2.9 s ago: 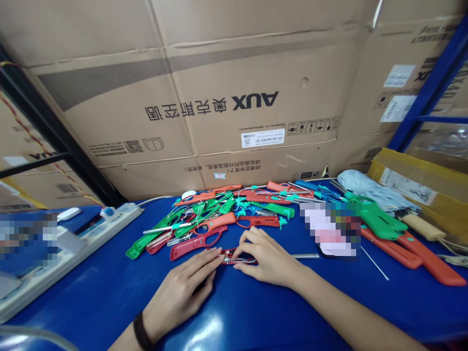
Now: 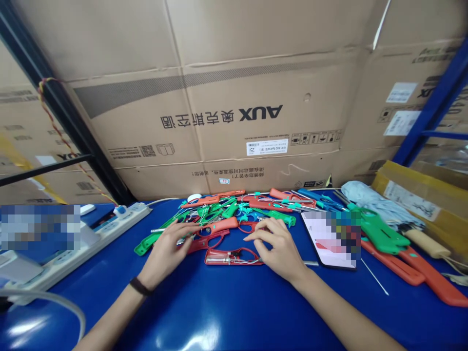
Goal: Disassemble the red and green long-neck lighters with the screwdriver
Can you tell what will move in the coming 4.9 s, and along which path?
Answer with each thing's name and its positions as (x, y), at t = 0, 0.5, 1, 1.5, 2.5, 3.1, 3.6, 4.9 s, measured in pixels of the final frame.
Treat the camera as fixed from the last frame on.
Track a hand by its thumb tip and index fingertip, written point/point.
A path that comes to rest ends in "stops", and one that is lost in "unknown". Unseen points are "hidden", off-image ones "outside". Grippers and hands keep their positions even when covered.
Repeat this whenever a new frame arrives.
red lighter cover shell: (260, 203) (260, 203) (260, 203) (260, 203) (260, 203) (260, 203) (260, 203) (228, 224)
dark red hollow lighter shell half: (200, 244) (210, 237) (194, 252) (180, 246) stops
orange lighter shell half: (222, 225) (225, 224) (223, 221) (224, 223) (213, 213) stops
left hand: (193, 237)/(205, 230) (212, 226)/(222, 231) (213, 230)/(216, 225) (206, 234)/(210, 227) (203, 226)/(204, 226) (197, 237)/(199, 234) (198, 226)/(204, 227) (210, 219)/(217, 223)
right hand: (257, 235)/(245, 241) (264, 225)/(254, 232) (263, 228)/(253, 235) (259, 235)/(249, 243) (268, 224)/(259, 229) (276, 221)/(270, 221) (282, 227)/(268, 208) (229, 220)/(233, 231)

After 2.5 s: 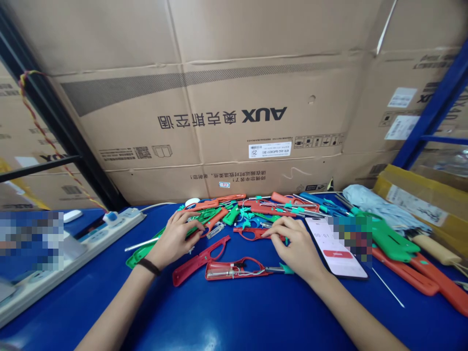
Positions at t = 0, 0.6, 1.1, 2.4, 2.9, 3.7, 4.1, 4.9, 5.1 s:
red lighter cover shell: (262, 208) (262, 208) (262, 208) (232, 232) (230, 230) (235, 255) (231, 249) stops
left hand: (204, 234)/(204, 233) (197, 246)/(199, 242) (198, 234)/(205, 235) (213, 227)/(220, 231) (215, 227)/(212, 242) (228, 268)/(232, 254) (223, 259)/(224, 250) (216, 243)/(221, 241) (226, 249)/(232, 245)
right hand: (275, 232)/(264, 237) (282, 227)/(275, 227) (288, 233)/(272, 213) (234, 228)/(237, 240) (238, 224)/(234, 236) (247, 253)/(242, 241) (270, 249)/(268, 248) (249, 226)/(242, 224) (241, 222)/(238, 220)

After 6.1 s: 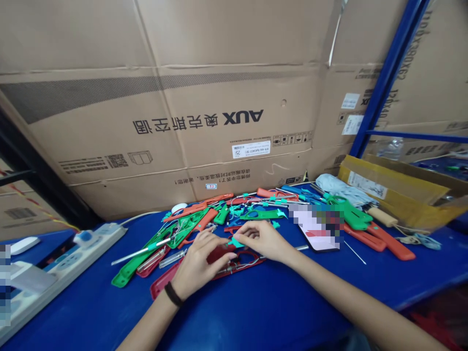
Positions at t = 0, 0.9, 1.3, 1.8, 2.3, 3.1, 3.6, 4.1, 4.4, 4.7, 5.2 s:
red lighter cover shell: (219, 253) (232, 246) (234, 246) (234, 242) stops
small teal plastic trigger: (237, 243) (243, 260) (245, 260) (246, 260) (246, 260) (246, 259) (245, 257) (243, 258) (246, 256) stops
left hand: (234, 256)/(232, 247) (237, 272)/(242, 271) (241, 271)/(243, 269) (241, 269)/(243, 272) (241, 269)/(247, 270) (244, 267)/(248, 272) (238, 265)/(247, 267) (236, 265)/(240, 271) stops
right hand: (235, 238)/(236, 241) (247, 261)/(245, 256) (254, 261)/(251, 260) (256, 258)/(253, 262) (256, 260)/(254, 265) (258, 264)/(254, 268) (258, 259)/(255, 264) (256, 261)/(255, 266) (259, 258)/(258, 265) (257, 259)/(255, 265) (259, 254)/(258, 261)

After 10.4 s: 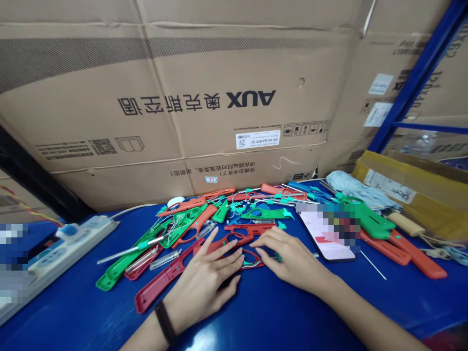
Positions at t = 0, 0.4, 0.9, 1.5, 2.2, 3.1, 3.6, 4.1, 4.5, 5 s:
red long-neck lighter body with exposed mechanism: (243, 264) (232, 264) (232, 264) (245, 264) (244, 266) (244, 264) (244, 267) (236, 267) stops
red lighter cover shell: (227, 242) (222, 244) (218, 239) (238, 255) (237, 256) (237, 254) (239, 260) (230, 250) stops
left hand: (242, 277)/(254, 261) (213, 252)/(221, 236) (213, 251)/(217, 235) (236, 265)/(240, 253) (236, 264)/(241, 253) (234, 263)/(238, 250) (231, 268)/(237, 253) (228, 258)/(232, 245) stops
right hand: (260, 251)/(252, 250) (269, 238)/(259, 238) (281, 223)/(273, 221) (274, 261)/(268, 262) (273, 262)/(268, 262) (279, 272)/(264, 259) (277, 262)/(268, 242) (262, 274)/(257, 273) (257, 268)/(258, 270) (255, 265)/(255, 265)

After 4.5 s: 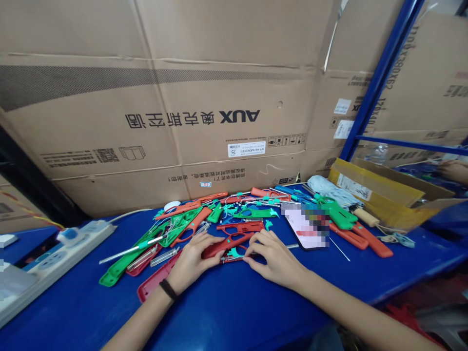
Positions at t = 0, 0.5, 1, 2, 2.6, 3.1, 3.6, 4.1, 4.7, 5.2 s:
red lighter cover shell: (224, 245) (224, 245) (223, 246) (230, 252) (227, 251) (226, 253) stops
small teal plastic trigger: (233, 253) (233, 253) (233, 253) hidden (239, 246) stops
left hand: (222, 252)/(225, 242) (221, 252)/(226, 242) (223, 253)/(226, 242) (223, 261)/(228, 246) (220, 261)/(225, 246) (220, 264)/(225, 246) (220, 263)/(226, 246) (216, 264)/(221, 247) (216, 264)/(221, 252) (218, 265)/(222, 254)
right hand: (247, 258)/(248, 259) (245, 256)/(245, 255) (242, 256)/(242, 256) (257, 251)/(248, 234) (251, 253)/(246, 251) (252, 255)/(247, 253) (249, 252)/(245, 250) (249, 252)/(244, 250) (249, 254)/(242, 253) (249, 257)/(241, 254)

